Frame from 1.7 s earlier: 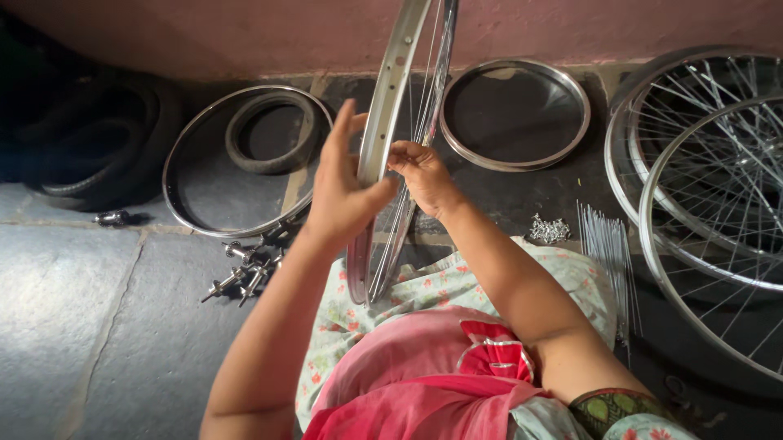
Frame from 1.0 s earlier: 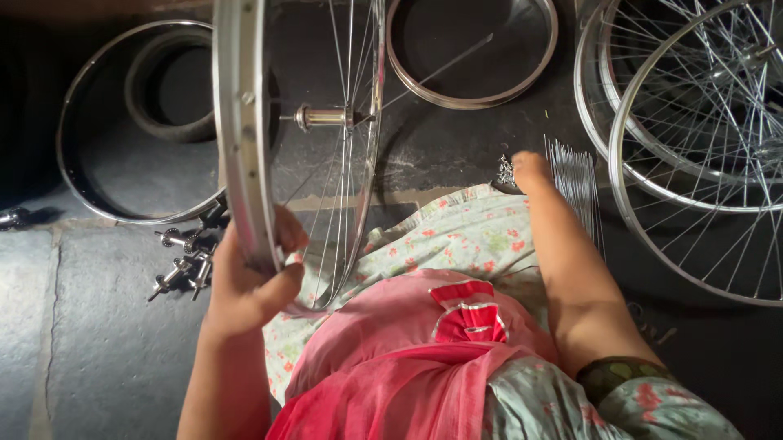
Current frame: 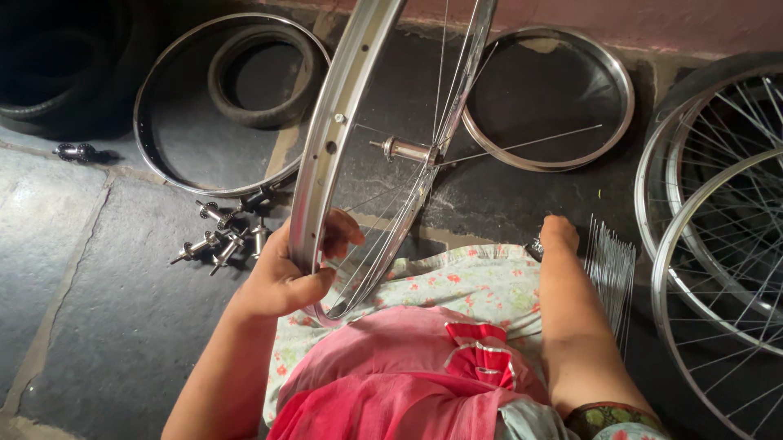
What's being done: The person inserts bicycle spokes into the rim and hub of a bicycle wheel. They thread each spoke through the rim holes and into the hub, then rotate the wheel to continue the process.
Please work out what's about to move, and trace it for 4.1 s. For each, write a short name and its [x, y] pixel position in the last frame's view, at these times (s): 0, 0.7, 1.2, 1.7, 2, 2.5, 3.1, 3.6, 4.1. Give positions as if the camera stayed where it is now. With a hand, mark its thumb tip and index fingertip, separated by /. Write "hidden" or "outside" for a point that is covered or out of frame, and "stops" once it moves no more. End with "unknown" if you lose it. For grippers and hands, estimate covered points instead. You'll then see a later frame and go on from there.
partly laced silver bicycle wheel: [385, 149] [404, 134] [454, 130] [436, 153] [444, 148] [446, 150] [434, 157] [436, 160] [433, 166]
small metal spoke nipple: hidden hidden hidden hidden hidden hidden [529, 277] [490, 245] [489, 242]
left hand: [324, 278]/[347, 239] [363, 251]/[379, 214] [498, 223]/[498, 193] [460, 232]/[488, 231] [472, 232]/[481, 223] [477, 247]/[481, 244] [472, 226]/[483, 223] [477, 222]/[485, 219] [481, 226]/[489, 224]
right hand: [549, 212]/[551, 221] [503, 218]/[506, 216] [446, 301]/[447, 297] [447, 331]/[447, 322] [454, 331]/[454, 322] [465, 327]/[464, 322] [539, 289]/[543, 278] [492, 245]/[498, 242] [494, 240]/[497, 241]

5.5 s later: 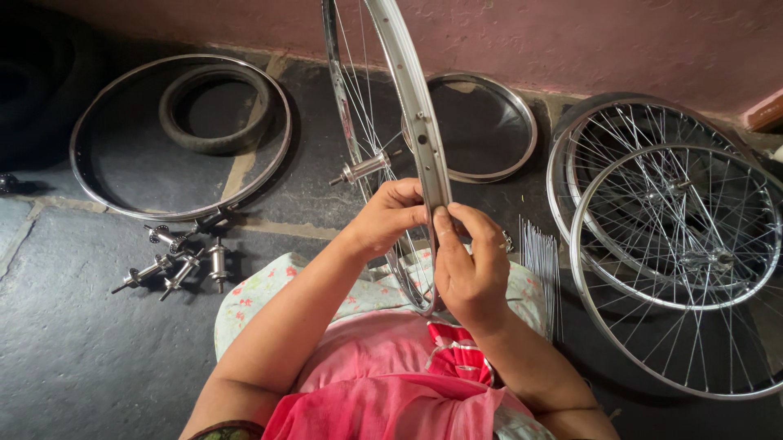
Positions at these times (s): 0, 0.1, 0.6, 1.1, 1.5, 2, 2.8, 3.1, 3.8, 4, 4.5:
partly laced silver bicycle wheel: [389, 153] [390, 152] [391, 154] [390, 158] [390, 156] [391, 154] [388, 155] [388, 156] [389, 155] [392, 154] [322, 149]
left hand: [430, 212]/[436, 206] [431, 211]/[437, 205] [429, 212]/[442, 200] [431, 213]/[443, 206] [431, 209]/[444, 211] [427, 214]/[439, 205] [427, 214]/[439, 217] [425, 216]/[436, 209] [421, 194]/[429, 166] [403, 162]/[383, 107] [288, 180]/[275, 94]
right hand: [442, 226]/[439, 211] [445, 226]/[441, 211] [457, 236]/[447, 210] [447, 285]/[490, 259] [446, 286]/[480, 259] [446, 286]/[477, 259] [444, 287]/[474, 263] [443, 288]/[472, 263] [414, 296]/[461, 260] [404, 298]/[458, 255] [388, 255]/[380, 233]

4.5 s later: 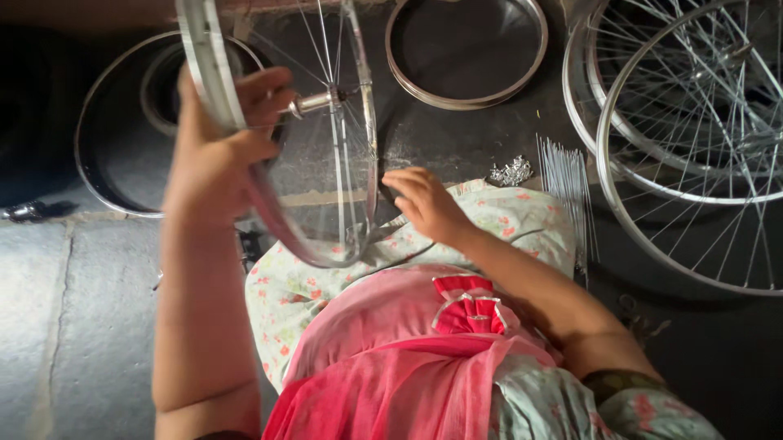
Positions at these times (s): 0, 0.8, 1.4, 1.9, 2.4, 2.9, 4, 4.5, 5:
partly laced silver bicycle wheel: [294, 104] [299, 102] [320, 87] [337, 69] [333, 71] [331, 66] [343, 84] [356, 85] [352, 71]
left hand: [267, 147]/[226, 54] [252, 162]/[201, 46] [274, 159]/[239, 51] [282, 88]/outside [277, 96]/outside [289, 122]/[265, 15] [323, 188]/[291, 95] [333, 222]/[318, 155] [359, 222]/[317, 179]
right hand: [400, 202]/[387, 181] [369, 182]/[351, 167] [378, 168]/[368, 162] [377, 181]/[362, 169] [373, 179]/[356, 157] [346, 71]/[334, 39] [347, 115]/[326, 87] [351, 112]/[342, 100] [362, 114]/[359, 104]

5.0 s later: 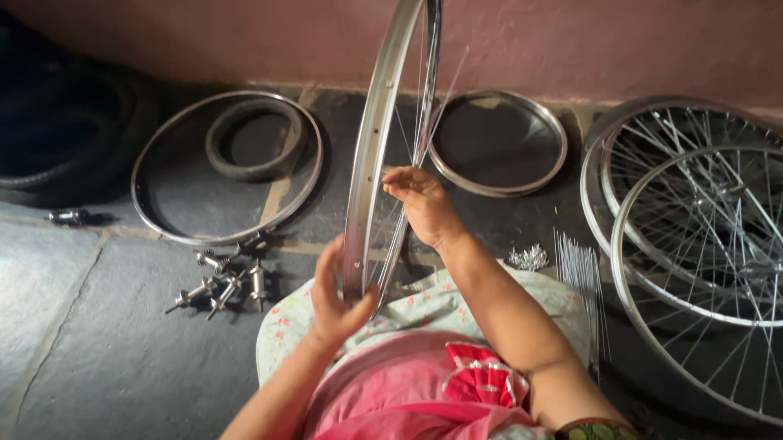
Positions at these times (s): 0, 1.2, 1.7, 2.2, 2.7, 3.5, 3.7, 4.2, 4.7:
partly laced silver bicycle wheel: [391, 153] [371, 175] [381, 170] [382, 166] [380, 166] [430, 149] [432, 158] [430, 168] [434, 167]
left hand: [371, 286]/[343, 239] [342, 306]/[342, 276] [357, 302]/[366, 262] [357, 302]/[368, 259] [354, 301]/[366, 259] [471, 219]/[469, 194] [488, 245]/[479, 217] [473, 236]/[485, 233] [477, 232]/[483, 236]
right hand: [392, 188]/[391, 179] [519, 263]/[519, 245] [534, 257]/[534, 249] [533, 249]/[532, 246] [524, 252]/[524, 247] [442, 322]/[440, 315] [438, 332]/[434, 325] [450, 349]/[446, 341] [451, 348]/[447, 342]

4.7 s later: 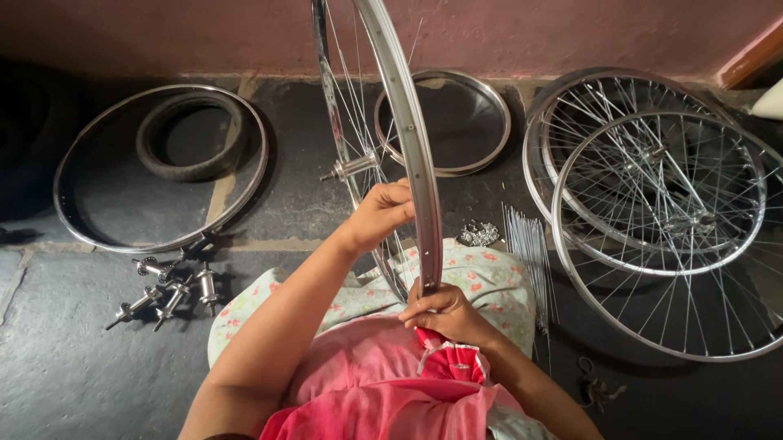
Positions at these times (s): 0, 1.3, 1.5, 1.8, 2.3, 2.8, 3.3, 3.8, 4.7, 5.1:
partly laced silver bicycle wheel: [378, 149] [359, 161] [361, 163] [360, 161] [356, 162] [362, 164] [360, 164] [350, 163] stops
left hand: [423, 210]/[431, 213] [400, 223]/[408, 221] [400, 227]/[408, 224] [405, 225]/[413, 222] [400, 225]/[408, 228] [404, 226]/[411, 225] [404, 224]/[411, 224] [402, 224]/[411, 220] [400, 219]/[410, 211] [408, 217]/[421, 209]
right hand: [410, 325]/[405, 320] [417, 236]/[419, 229] [414, 229]/[415, 223] [414, 227]/[416, 221] [408, 233]/[410, 226] [415, 228]/[412, 222] [411, 239]/[408, 231] [425, 249]/[411, 227] [409, 228]/[407, 217] [419, 224]/[411, 213]

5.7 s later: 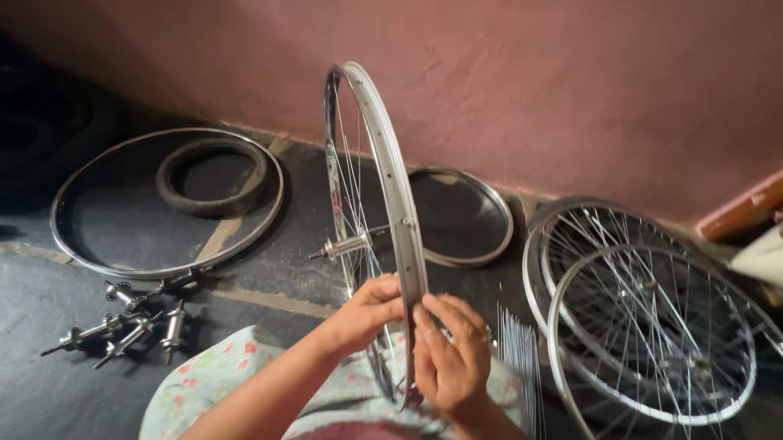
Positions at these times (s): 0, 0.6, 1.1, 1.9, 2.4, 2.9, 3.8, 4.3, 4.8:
partly laced silver bicycle wheel: [377, 232] [342, 234] [364, 243] [365, 242] [359, 242] [358, 237] [376, 225] stops
small metal spoke nipple: hidden [371, 332] [389, 319] [388, 322] [382, 320] [382, 318] [398, 301] [395, 301] [392, 304]
left hand: [410, 305]/[423, 303] [367, 316]/[373, 320] [378, 310]/[391, 318] [378, 316]/[390, 310] [377, 312]/[384, 320] [372, 310]/[392, 309] [404, 270]/[384, 204] [393, 260]/[354, 193] [386, 208]/[381, 199]
right hand: [425, 328]/[422, 308] [362, 406]/[424, 345] [378, 388]/[453, 335] [379, 391]/[453, 340] [374, 390]/[446, 339] [372, 386]/[441, 337] [387, 372]/[452, 331] [381, 370]/[442, 334] [374, 372]/[431, 344]

